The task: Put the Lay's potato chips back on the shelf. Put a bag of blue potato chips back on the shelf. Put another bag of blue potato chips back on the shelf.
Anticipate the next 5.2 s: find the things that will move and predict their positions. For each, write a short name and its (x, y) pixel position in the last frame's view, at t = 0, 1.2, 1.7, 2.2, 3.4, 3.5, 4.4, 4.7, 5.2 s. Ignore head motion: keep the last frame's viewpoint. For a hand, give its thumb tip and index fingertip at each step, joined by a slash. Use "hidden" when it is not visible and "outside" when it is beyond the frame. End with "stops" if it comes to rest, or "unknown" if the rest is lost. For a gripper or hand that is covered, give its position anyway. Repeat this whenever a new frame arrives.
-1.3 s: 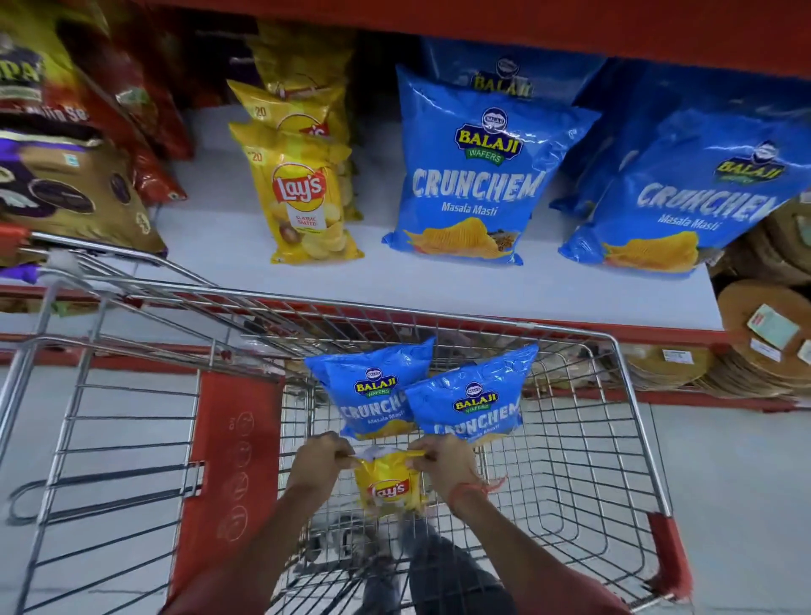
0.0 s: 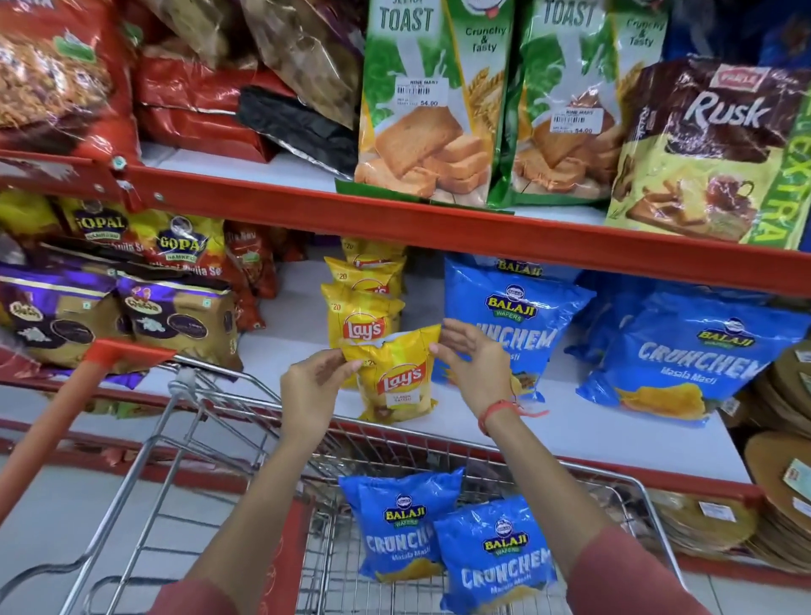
blue Balaji Crunchem chips bag: (498, 554) (517, 571) (600, 488) (586, 394) (569, 393) stops
blue Balaji Crunchem chips bag: (400, 524) (400, 524) (400, 524) (400, 524) (407, 543) (408, 547) (610, 503) (731, 445) (700, 414)
left hand: (358, 363)/(353, 357) (453, 564)/(448, 555) (482, 444)/(496, 433) (508, 363)/(503, 352) (361, 518)/(353, 488) (364, 529)/(356, 510) (589, 516)/(567, 497) (769, 440)/(729, 421) (740, 392)/(732, 363)
right hand: (433, 345)/(443, 323) (580, 537)/(576, 528) (711, 437)/(738, 440) (675, 331)/(680, 327) (448, 508)/(461, 485) (446, 516)/(456, 498) outside outside outside

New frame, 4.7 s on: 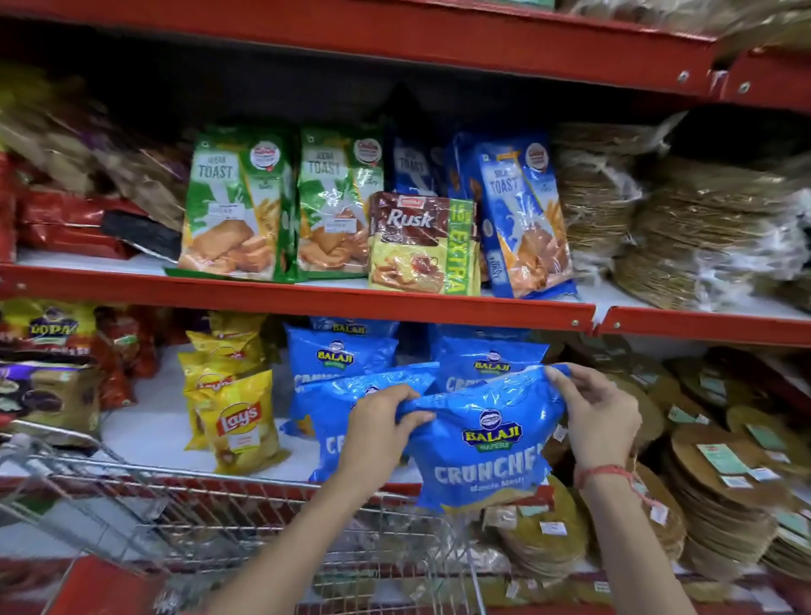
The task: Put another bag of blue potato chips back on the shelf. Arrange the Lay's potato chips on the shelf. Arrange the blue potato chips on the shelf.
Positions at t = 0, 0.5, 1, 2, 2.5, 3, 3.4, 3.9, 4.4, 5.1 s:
yellow Lay's chips bag: (239, 422) (239, 422) (239, 422) (225, 429) (202, 426) (196, 423) stops
blue Balaji Crunchem chips bag: (345, 416) (345, 416) (367, 419) (349, 410) (349, 410) (356, 416) (337, 418) (319, 420) (326, 419) (326, 418)
blue Balaji Crunchem chips bag: (485, 441) (504, 431) (507, 424) (520, 428) (520, 428) (520, 428) (520, 428) (520, 428) (502, 431) (500, 434)
left hand: (431, 409)/(417, 403) (470, 396)/(469, 377) (410, 406)/(407, 389) (170, 389)/(164, 395) (138, 377)/(144, 369) (300, 380)/(297, 372) (289, 366)/(289, 368) (269, 362)/(271, 363) (365, 367)/(364, 356) (449, 378)/(450, 370)
right hand: (549, 370)/(554, 369) (567, 382)/(569, 378) (482, 383)/(486, 366) (237, 387)/(238, 383) (222, 384)/(227, 373) (409, 374)/(401, 356) (405, 361)/(398, 361) (385, 372)/(379, 372) (460, 366)/(452, 362) (568, 388)/(556, 369)

